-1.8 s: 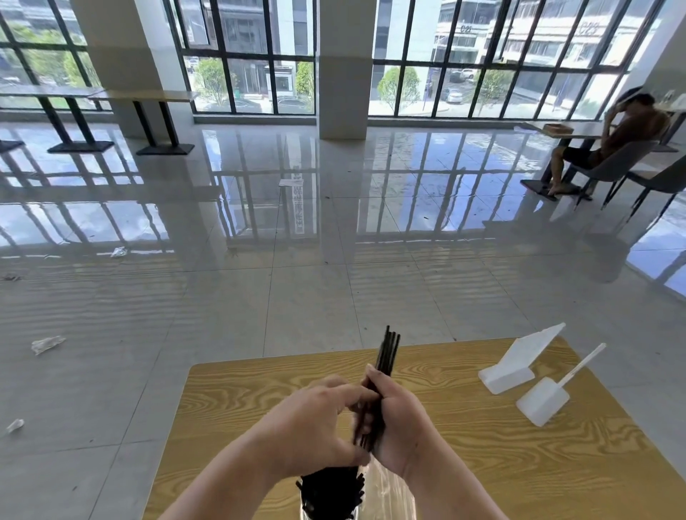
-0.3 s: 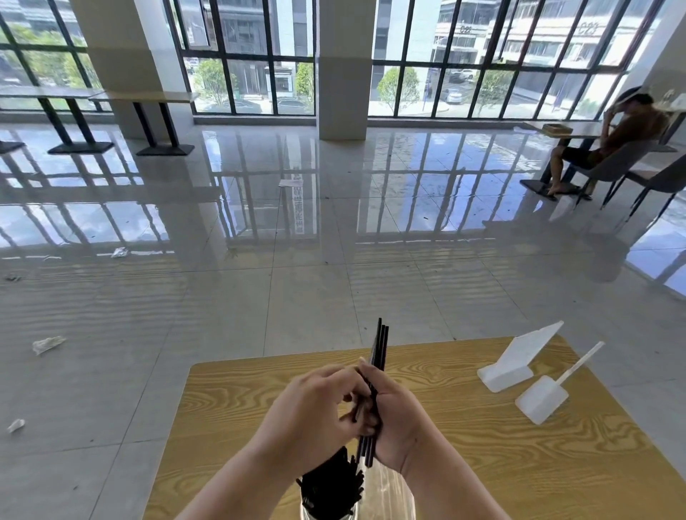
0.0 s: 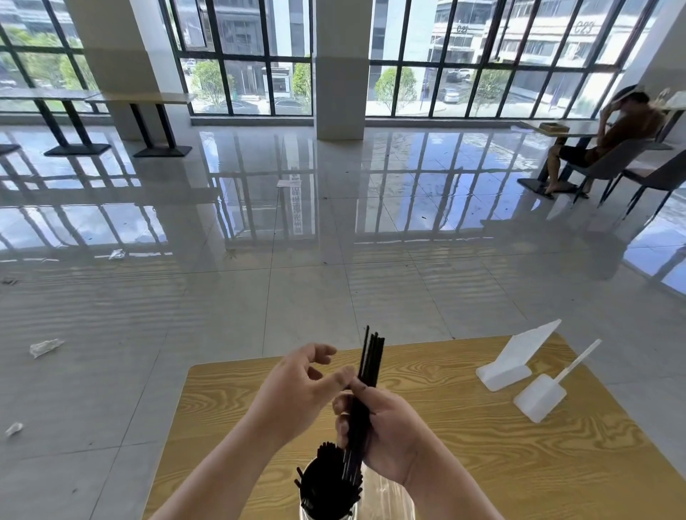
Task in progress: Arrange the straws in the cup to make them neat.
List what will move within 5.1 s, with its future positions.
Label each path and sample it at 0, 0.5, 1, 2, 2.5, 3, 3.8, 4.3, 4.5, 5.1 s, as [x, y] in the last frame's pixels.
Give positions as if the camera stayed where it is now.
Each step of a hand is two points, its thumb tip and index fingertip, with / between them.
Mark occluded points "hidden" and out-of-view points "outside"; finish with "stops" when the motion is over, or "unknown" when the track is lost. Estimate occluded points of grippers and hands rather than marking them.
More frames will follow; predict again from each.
bunch of black straws: [362, 405] [342, 423] [335, 420] [397, 386] [348, 391] [335, 421] hidden hidden hidden hidden
left hand: [358, 367]/[341, 351] [348, 376]/[347, 385] [319, 338]/[324, 346] [369, 408]/[362, 377] [355, 364]/[349, 359] [347, 407]/[345, 410] [341, 463]/[322, 419] [331, 469]/[326, 455] [331, 477]/[320, 461] [349, 465]/[338, 425]
right hand: [345, 380]/[330, 392] [315, 408]/[308, 419] [312, 441]/[303, 457] [385, 353]/[375, 366] [323, 391]/[321, 411] [332, 440]/[338, 450] [335, 462]/[351, 434] [352, 483]/[358, 469] [348, 465]/[352, 459] [356, 462]/[357, 463]

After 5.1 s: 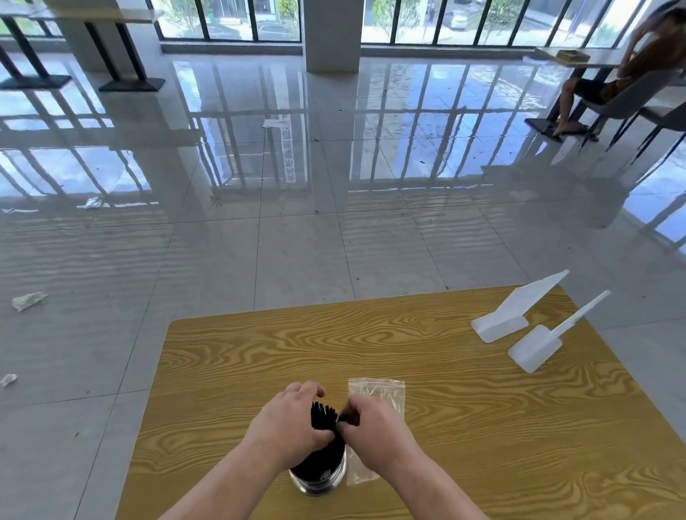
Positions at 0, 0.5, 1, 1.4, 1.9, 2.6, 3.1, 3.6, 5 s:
bunch of black straws: hidden [353, 398] [332, 375] [320, 378] [320, 379] [325, 382] [328, 364] [311, 420] hidden
left hand: [334, 426]/[324, 385] [358, 410]/[345, 407] [346, 362]/[347, 378] [336, 359]/[338, 377] [333, 346]/[336, 365] [327, 348]/[331, 361] [345, 367]/[345, 372] [327, 425]/[320, 430] [278, 439]/[280, 439]
right hand: [342, 423]/[344, 423] [357, 381]/[362, 382] [341, 365]/[324, 392] [311, 408]/[305, 415] [307, 396]/[291, 414] [315, 403]/[296, 419] [316, 391]/[307, 403] [353, 398]/[348, 371] [327, 413]/[326, 389]

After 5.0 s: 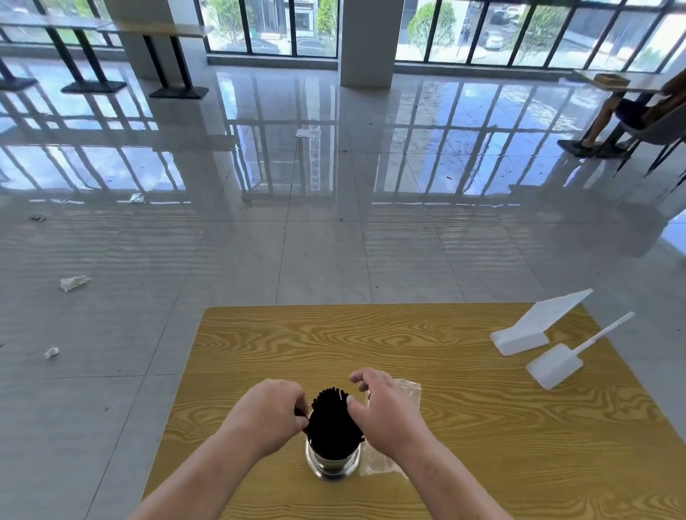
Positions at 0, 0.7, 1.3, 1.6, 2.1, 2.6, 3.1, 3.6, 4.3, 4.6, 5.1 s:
bunch of black straws: hidden [315, 384] [351, 380] [350, 380] [350, 376] [353, 371] [395, 371] [399, 368] [358, 383] [370, 362] [357, 357]
left hand: [304, 415]/[306, 416] [308, 357]/[304, 356] [365, 346]/[364, 360] [362, 348]/[363, 361] [369, 336]/[367, 360] [342, 308]/[348, 312] [365, 350]/[369, 353] [380, 383]/[373, 394] [368, 320]/[375, 320] [374, 322]/[363, 301] [367, 343]/[368, 350]
right hand: [350, 395]/[350, 375] [304, 400]/[307, 397] [334, 379]/[314, 388] [337, 376]/[315, 387] [334, 378]/[322, 387] [341, 371]/[321, 381] [384, 366]/[367, 364] [390, 347]/[380, 366] [341, 386]/[349, 409] [350, 370]/[370, 401] [347, 366]/[351, 376]

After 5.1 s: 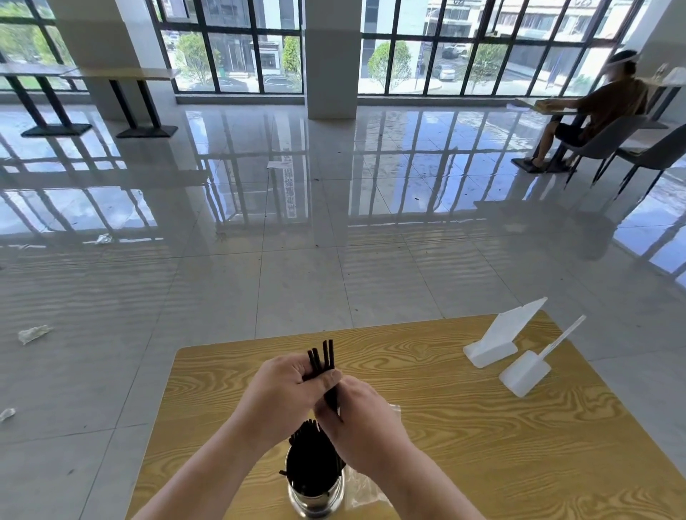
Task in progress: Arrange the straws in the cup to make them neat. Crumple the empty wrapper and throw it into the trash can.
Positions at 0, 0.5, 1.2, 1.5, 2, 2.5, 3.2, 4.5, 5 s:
bunch of black straws: [327, 386] [318, 406] hidden hidden hidden hidden hidden hidden hidden
clear plastic wrapper: [370, 466] [370, 466] [370, 466] [370, 466] [370, 466] [370, 466] [370, 466] [414, 411] [463, 457]
left hand: [336, 371]/[337, 378] [329, 394]/[321, 401] [331, 423]/[325, 410] [326, 415]/[322, 412] [328, 412]/[318, 376] [371, 441]/[362, 388] [402, 439]/[392, 395] [439, 434]/[403, 429] [433, 433]/[435, 442]
right hand: [317, 396]/[323, 407] [306, 414]/[307, 429] [322, 437]/[318, 438] [317, 417]/[324, 429] [322, 414]/[325, 394] [376, 445]/[390, 410] [413, 441]/[421, 414] [439, 432]/[435, 426] [497, 478]/[488, 459]

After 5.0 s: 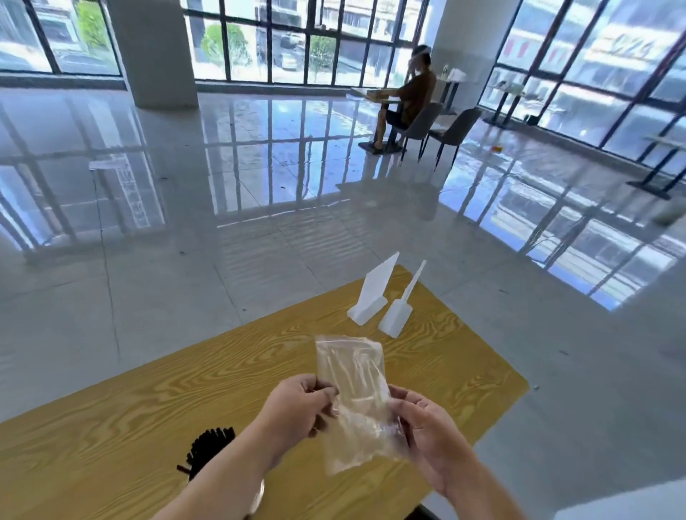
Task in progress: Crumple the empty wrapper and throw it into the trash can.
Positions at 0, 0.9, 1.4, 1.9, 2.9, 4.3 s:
clear plastic wrapper: [359, 402] [531, 514] [560, 495] [569, 473] outside outside
left hand: [330, 393]/[333, 399] [502, 455]/[529, 489] [577, 481]/[596, 471] [577, 483]/[575, 479] [452, 491]/[446, 440] [445, 488]/[438, 436]
right hand: [385, 407]/[377, 395] [584, 519]/[577, 518] [582, 503]/[579, 479] [572, 475]/[564, 465] outside outside

